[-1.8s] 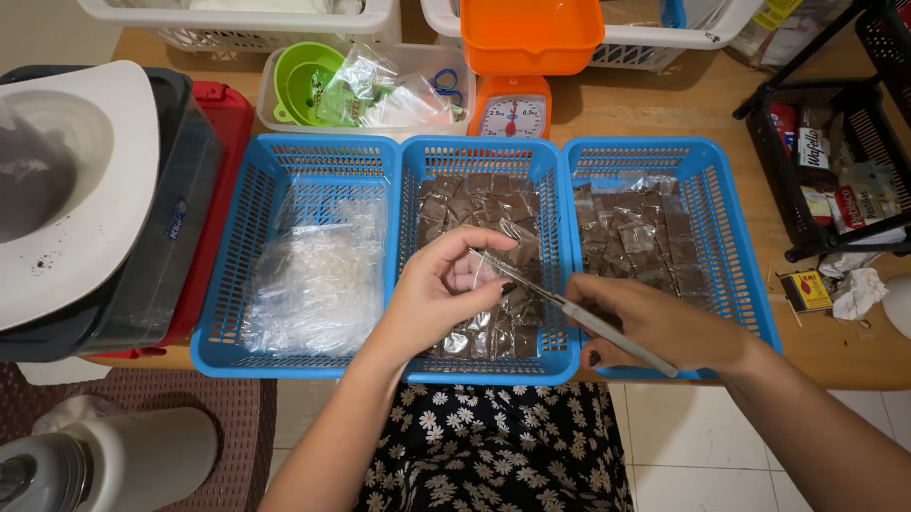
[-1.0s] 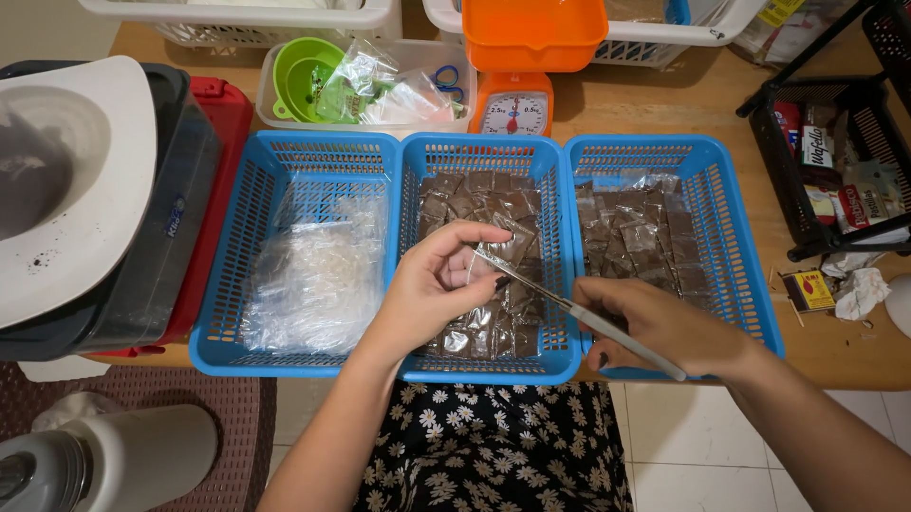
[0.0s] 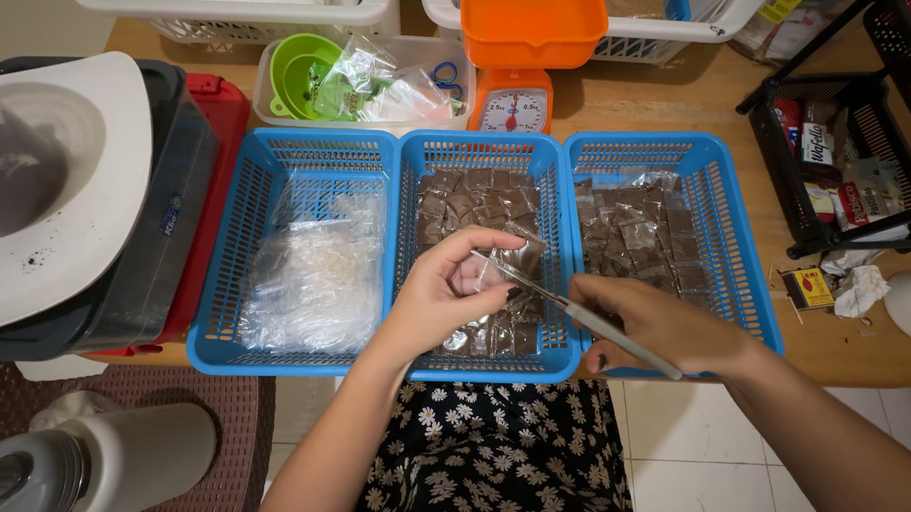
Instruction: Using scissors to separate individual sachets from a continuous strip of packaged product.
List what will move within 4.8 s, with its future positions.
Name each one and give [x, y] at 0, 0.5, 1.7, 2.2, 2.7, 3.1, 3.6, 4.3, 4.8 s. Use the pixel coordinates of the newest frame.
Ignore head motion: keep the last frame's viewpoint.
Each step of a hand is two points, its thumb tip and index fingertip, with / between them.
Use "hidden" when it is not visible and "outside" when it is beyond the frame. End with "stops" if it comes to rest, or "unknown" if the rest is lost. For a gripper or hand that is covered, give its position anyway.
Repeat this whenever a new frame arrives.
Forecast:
grey-handled scissors: [572, 310] [572, 311] [572, 310] [559, 307] [616, 260] [678, 296] [750, 318] [780, 322] [766, 305]
left hand: [507, 293]/[514, 248] [520, 298]/[522, 248] [507, 300]/[512, 241] [519, 308]/[524, 249] [490, 288]/[508, 236] [454, 269]/[492, 232] [368, 286]/[373, 263] [356, 287]/[358, 253] [597, 297]/[596, 281]
right hand: [582, 368]/[573, 333] [582, 382]/[573, 337] [588, 373]/[552, 317] [569, 360]/[554, 330] [606, 313]/[592, 268] [660, 329]/[671, 314] [747, 354]/[782, 328] [777, 351]/[807, 331] [762, 337]/[789, 314]

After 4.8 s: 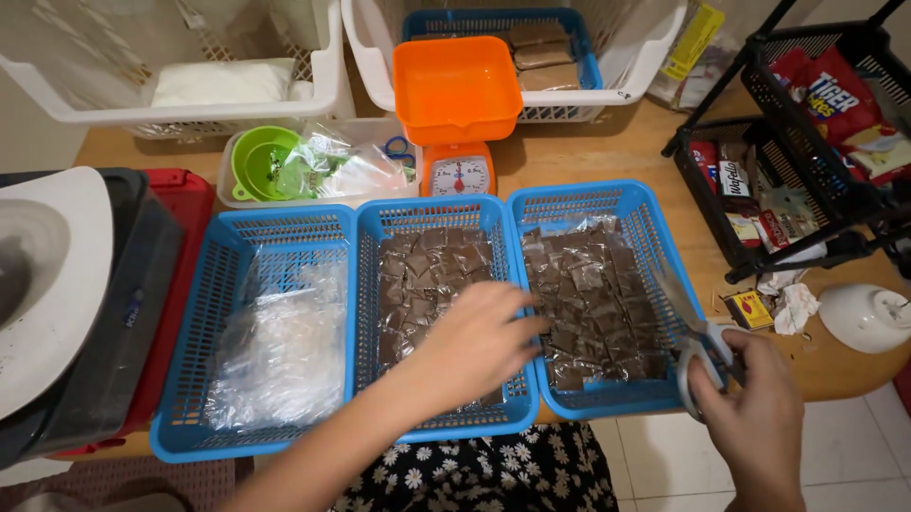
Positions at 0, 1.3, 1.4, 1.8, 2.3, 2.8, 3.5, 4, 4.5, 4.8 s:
grey-handled scissors: [700, 336] [543, 307] [544, 299] [555, 279] [504, 293] [500, 298] [556, 360] [541, 384] [525, 374] [524, 372]
strip of brown sachets: hidden [478, 318] [460, 320] [467, 335] [449, 333] [449, 331] [424, 309] [436, 318] stops
left hand: [538, 347]/[536, 331] [452, 301]/[477, 280] [427, 321]/[441, 298] [427, 371]/[435, 344] [444, 358]/[436, 306] [452, 352]/[456, 342] [424, 326]/[430, 314] [442, 342]/[445, 322] stops
right hand: [701, 367]/[722, 342] [522, 307]/[489, 319] [508, 323]/[504, 311] [500, 310]/[519, 302] [466, 332]/[486, 317] [467, 327]/[489, 305] [569, 398]/[565, 378] [544, 414]/[547, 407] [521, 401]/[537, 400] [523, 399]/[542, 398]

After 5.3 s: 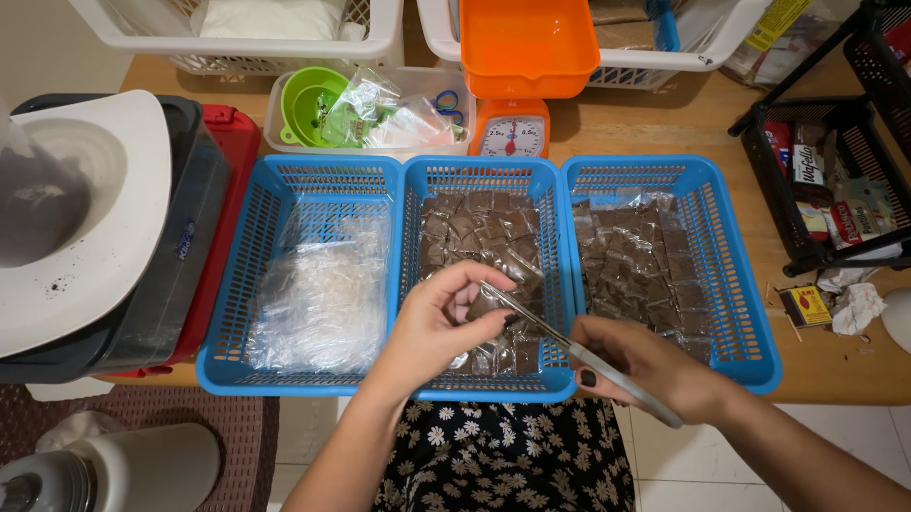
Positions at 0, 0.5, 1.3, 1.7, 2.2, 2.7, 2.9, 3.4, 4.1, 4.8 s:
grey-handled scissors: [575, 350] [576, 352] [571, 349] [570, 346] [557, 327] [546, 312] [546, 315] [545, 312] [551, 295] [533, 278]
strip of brown sachets: [500, 287] [502, 292] [512, 299] [511, 297] [508, 288] [500, 277] [500, 275] [500, 279] [496, 256] [492, 249]
left hand: [507, 316]/[509, 292] [508, 319]/[508, 297] [520, 329]/[515, 294] [513, 324]/[511, 288] [509, 313]/[508, 274] [502, 298]/[502, 259] [498, 292]/[500, 254] [501, 295]/[503, 255] [493, 275]/[495, 229] [498, 270]/[497, 223]
right hand: [567, 378]/[582, 376] [567, 377]/[584, 380] [563, 383]/[581, 375] [563, 380]/[584, 372] [557, 344]/[553, 352] [543, 331]/[551, 340] [543, 332]/[548, 344] [544, 331]/[555, 343] [554, 312]/[555, 325] [533, 300]/[535, 297]

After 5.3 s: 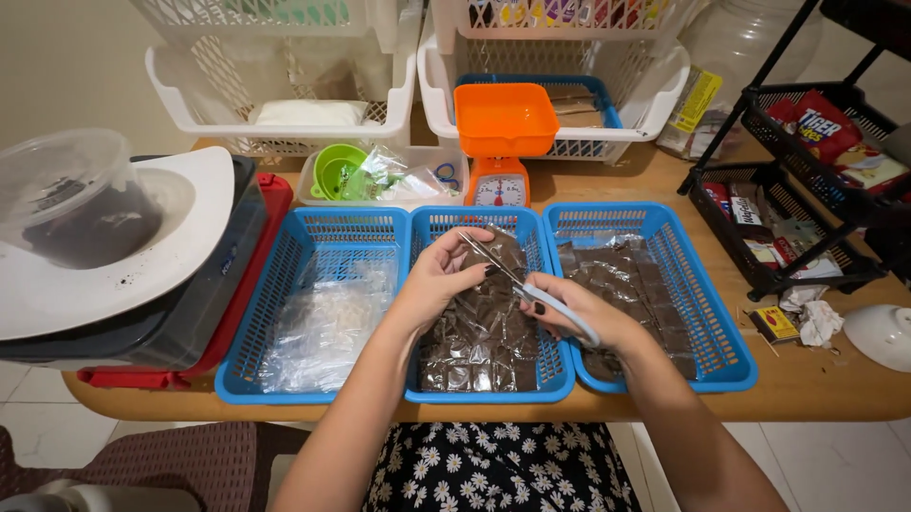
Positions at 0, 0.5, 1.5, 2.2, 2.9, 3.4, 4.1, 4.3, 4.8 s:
grey-handled scissors: [528, 290] [526, 289] [526, 289] [545, 281] [539, 277] [535, 277] [540, 275] [546, 277] [534, 276]
left hand: [496, 274]/[493, 238] [495, 273]/[493, 238] [496, 273]/[495, 240] [495, 275]/[496, 238] [488, 261]/[487, 230] [484, 258]/[491, 238] [484, 255]/[484, 240] [487, 259]/[487, 236] [494, 268]/[493, 240]
right hand: [526, 305]/[525, 310] [526, 300]/[524, 311] [525, 302]/[528, 311] [555, 285]/[548, 310] [545, 286]/[546, 304] [538, 291]/[541, 303] [545, 286]/[546, 305] [552, 285]/[552, 303] [541, 289]/[545, 302]

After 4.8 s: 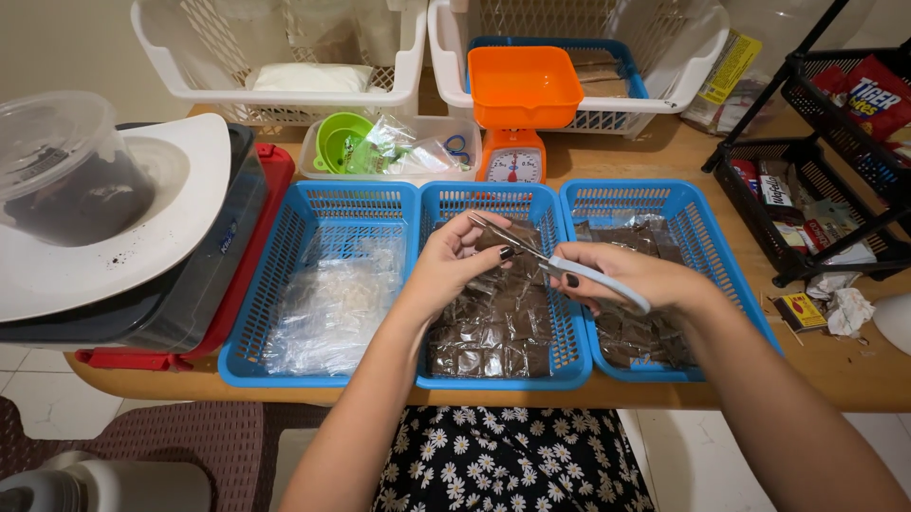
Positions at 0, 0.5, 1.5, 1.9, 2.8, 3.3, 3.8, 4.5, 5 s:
grey-handled scissors: [554, 262] [557, 259] [555, 262] [556, 262] [545, 258] [542, 258] [550, 239] [544, 194] [559, 192]
right hand: [562, 276]/[563, 289] [563, 273]/[566, 288] [556, 279]/[568, 292] [556, 280]/[582, 291] [546, 277]/[568, 293] [545, 272]/[555, 288] [558, 253]/[545, 261] [523, 234]/[533, 212] [537, 224]/[548, 210]

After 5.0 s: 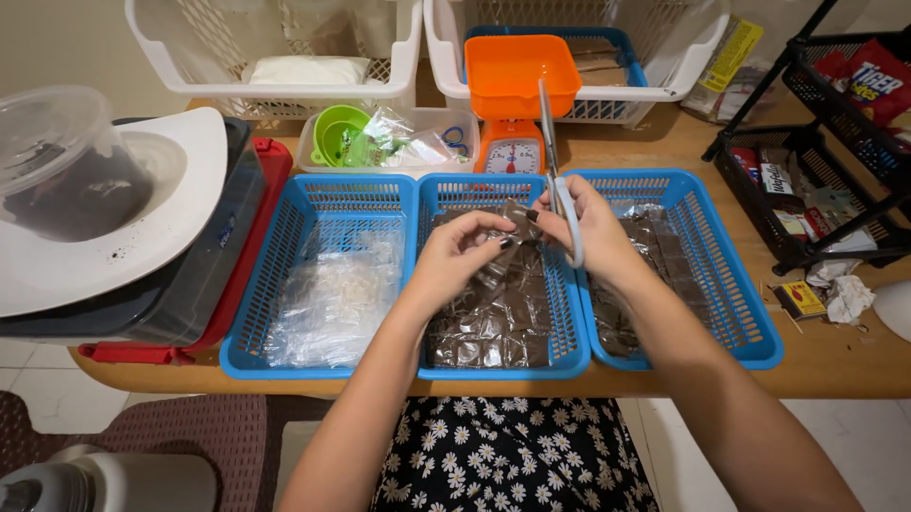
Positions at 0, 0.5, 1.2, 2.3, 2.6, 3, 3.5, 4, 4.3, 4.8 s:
grey-handled scissors: [557, 182] [598, 264] [568, 258] [562, 262] [564, 264] [557, 259] [550, 223] stops
strip of brown sachets: [508, 239] [502, 225] [504, 229] [504, 230] [508, 233] [503, 226] [493, 187] [492, 194] stops
left hand: [505, 246]/[511, 227] [498, 244]/[500, 216] [501, 246]/[503, 217] [496, 245]/[498, 218] [502, 247]/[503, 218] [496, 242]/[501, 210] [492, 204]/[496, 174] [488, 210]/[491, 179] [489, 212]/[493, 183] [496, 211]/[500, 178]
right hand: [534, 215]/[545, 200] [603, 280]/[612, 288] [568, 276]/[590, 285] [558, 284]/[569, 282] [563, 286]/[565, 283] [560, 280]/[559, 278] [548, 245]/[550, 244] [544, 249]/[554, 249] stops

